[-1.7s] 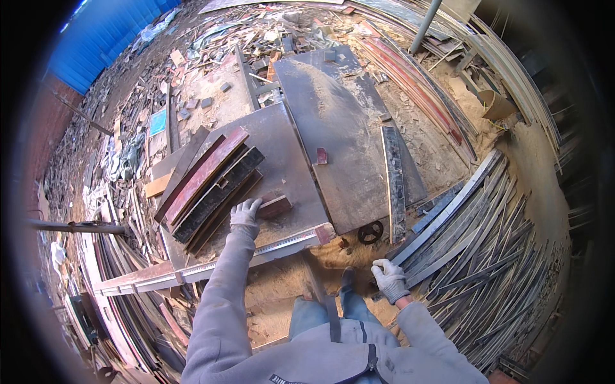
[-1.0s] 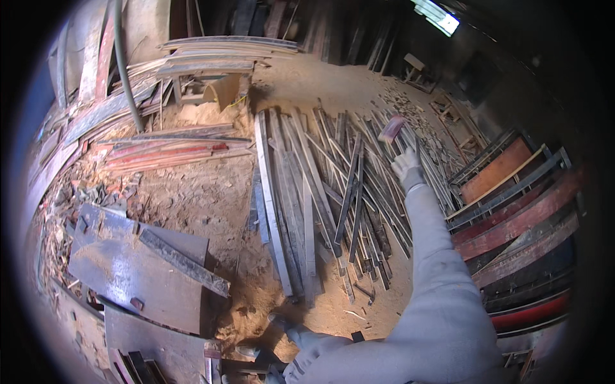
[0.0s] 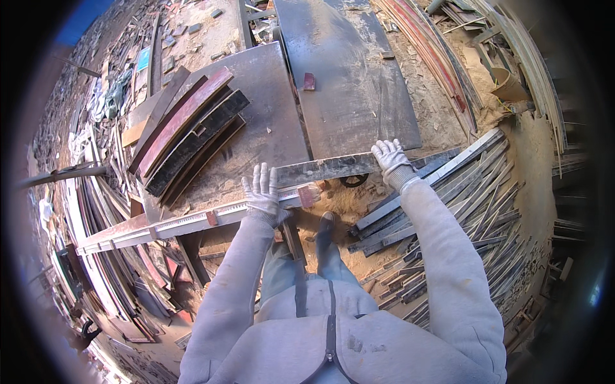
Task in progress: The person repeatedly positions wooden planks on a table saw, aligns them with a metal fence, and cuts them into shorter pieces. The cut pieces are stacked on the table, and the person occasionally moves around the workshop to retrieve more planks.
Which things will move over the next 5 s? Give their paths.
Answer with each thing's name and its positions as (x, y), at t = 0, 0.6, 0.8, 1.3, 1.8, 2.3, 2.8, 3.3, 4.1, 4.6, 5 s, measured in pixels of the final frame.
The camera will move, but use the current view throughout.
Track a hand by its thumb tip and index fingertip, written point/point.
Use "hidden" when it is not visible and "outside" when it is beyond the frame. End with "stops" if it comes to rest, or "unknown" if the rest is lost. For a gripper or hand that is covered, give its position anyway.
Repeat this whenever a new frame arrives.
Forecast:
dark weathered plank: (327, 168) (311, 106) (307, 88) (332, 77) (307, 104) (298, 89) (298, 66) (327, 70) (341, 113) (335, 65) (316, 149)
short dark cut board piece: hidden hidden hidden (264, 87) hidden hidden hidden (272, 87) (293, 169) (297, 186) (298, 189)
sliding saw table with metal fence: (231, 134) (223, 101) (220, 88) (209, 72) (226, 96) (221, 88) (218, 68) (217, 68) (223, 129) (221, 140) (223, 145)
small orange offcut: hidden hidden hidden hidden hidden hidden hidden hidden (322, 137) (320, 33) (335, 12)
left hand: (288, 210)/(272, 168) (275, 161)/(266, 124) (269, 139)/(262, 104) (258, 118)/(250, 85) (277, 158)/(269, 121) (271, 144)/(263, 108) (267, 119)/(260, 84) (265, 118)/(259, 83) (288, 200)/(277, 163) (294, 216)/(283, 179) (294, 217)/(278, 176)
right hand: (386, 172)/(374, 145) (374, 128)/(363, 103) (369, 109)/(357, 85) (364, 119)/(360, 98) (365, 122)/(351, 99) (359, 113)/(346, 91) (355, 91)/(342, 71) (357, 96)/(355, 70) (382, 122)/(365, 114) (369, 88)/(368, 70) (355, 169)/(354, 145)

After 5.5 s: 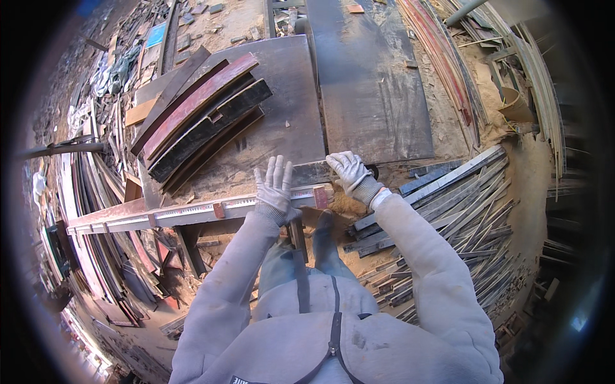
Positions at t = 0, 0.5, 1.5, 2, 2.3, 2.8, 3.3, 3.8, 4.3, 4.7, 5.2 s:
dark weathered plank: (309, 173) (314, 149) (289, 90) (367, 176) (452, 262) hidden hidden hidden hidden hidden hidden
stack of red and black planks: (202, 119) (202, 119) (202, 119) (202, 119) (202, 119) (202, 119) (202, 119) (206, 200) (192, 226) (184, 236) (189, 249)
sliding saw table with metal fence: (240, 123) (242, 101) (240, 57) (330, 91) (275, 108) (225, 129) (255, 167) stops
left hand: (300, 216)/(286, 164) (291, 185)/(288, 139) (285, 104)/(276, 78) (347, 171)/(361, 159) (289, 148)/(279, 127) (287, 189)/(271, 184) (246, 208)/(266, 204) (259, 217)/(260, 211) (237, 240)/(253, 220) (213, 259)/(236, 235) (201, 243)/(223, 214)
right hand: (336, 182)/(328, 157) (348, 195)/(350, 187) (354, 245)/(358, 240) (362, 195)/(382, 173) (473, 266)/(465, 261) (469, 249)/(466, 246) (204, 155)/(190, 129) (232, 153)/(237, 149) (220, 213)/(238, 192) (214, 237)/(233, 209) (241, 292)/(256, 224)

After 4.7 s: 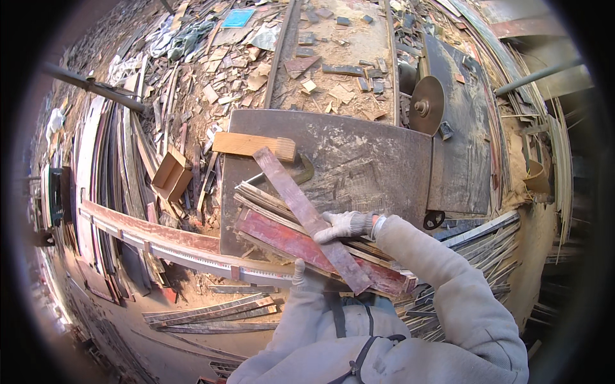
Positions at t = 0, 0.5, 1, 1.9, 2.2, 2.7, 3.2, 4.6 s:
stack of red and black planks: (312, 235) (313, 188) (425, 218) (452, 340) (458, 352) (484, 350) (504, 359) (515, 369)
left hand: (297, 265)/(315, 245) (314, 246)/(332, 221) (442, 310)/(435, 300) (455, 374)/(448, 369) (461, 381)/(455, 375) (488, 365)/(482, 362) (498, 373)/(493, 373) (513, 370)/(509, 371)
right hand: (314, 242)/(322, 218) (374, 299)/(405, 235) (437, 356)/(473, 339) outside outside outside outside/(503, 383) (512, 379)/(513, 378)

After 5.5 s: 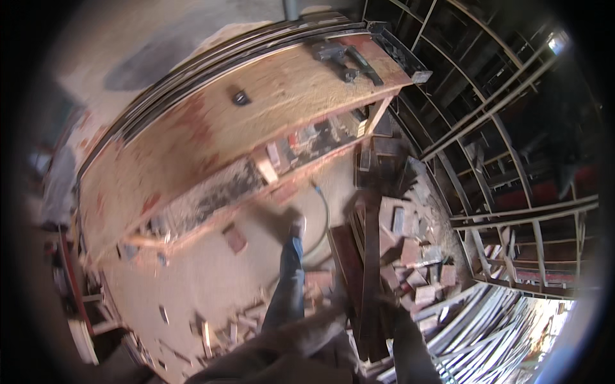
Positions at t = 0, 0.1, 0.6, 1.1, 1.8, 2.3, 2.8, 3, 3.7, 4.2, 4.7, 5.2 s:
stack of red and black planks: (363, 274) (340, 230) (293, 146) (286, 120) hidden hidden hidden hidden hidden hidden hidden hidden
left hand: (337, 267)/(353, 263) (324, 222)/(339, 224) (265, 142)/(271, 134) (207, 255)/(203, 255) (292, 201)/(288, 199) (321, 288)/(324, 288) (344, 362)/(345, 358) (339, 369)/(340, 363) outside outside outside outside
right hand: (373, 293)/(372, 266) (349, 253)/(352, 237) (288, 126)/(289, 121) (317, 244)/(313, 252) (277, 369)/(279, 370) (202, 309)/(201, 308) outside outside outside outside outside outside

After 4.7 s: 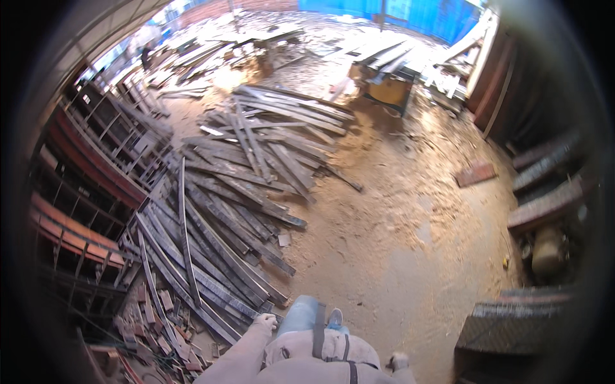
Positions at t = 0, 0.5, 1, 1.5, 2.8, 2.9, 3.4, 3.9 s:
left hand: (274, 317)/(276, 318) (280, 325)/(281, 325) (254, 273)/(256, 274) (220, 212)/(221, 214) (194, 143)/(195, 146) (191, 142)/(192, 146) (169, 129)/(170, 129) (176, 111)/(177, 113)
right hand: (386, 365)/(391, 363) (388, 272)/(385, 268) (359, 232)/(357, 236) (286, 176)/(286, 179) (234, 109)/(234, 111) (239, 113)/(241, 114) (220, 113)/(220, 115) (206, 79)/(207, 81)

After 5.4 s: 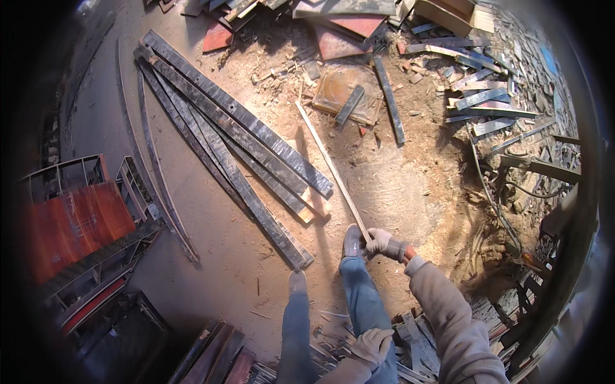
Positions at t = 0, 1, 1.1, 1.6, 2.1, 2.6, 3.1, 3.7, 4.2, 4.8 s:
sliding saw table with metal fence: (571, 229) (571, 229) (571, 229) (571, 229) (571, 229) (571, 229) (571, 229) (571, 229) (588, 214) (600, 201)
long dark plank: (333, 173) outside (474, 381) (534, 307) (544, 253) (532, 266) (520, 253) (528, 266) (558, 228) (584, 205)
right hand: (364, 252)/(364, 245) (418, 364)/(436, 358) (415, 366)/(430, 356) (487, 359)/(505, 350) (511, 331)/(526, 317) (502, 336)/(515, 324) (504, 320)/(501, 322) (522, 318)/(520, 320) (555, 255)/(558, 247) (574, 232)/(577, 226)

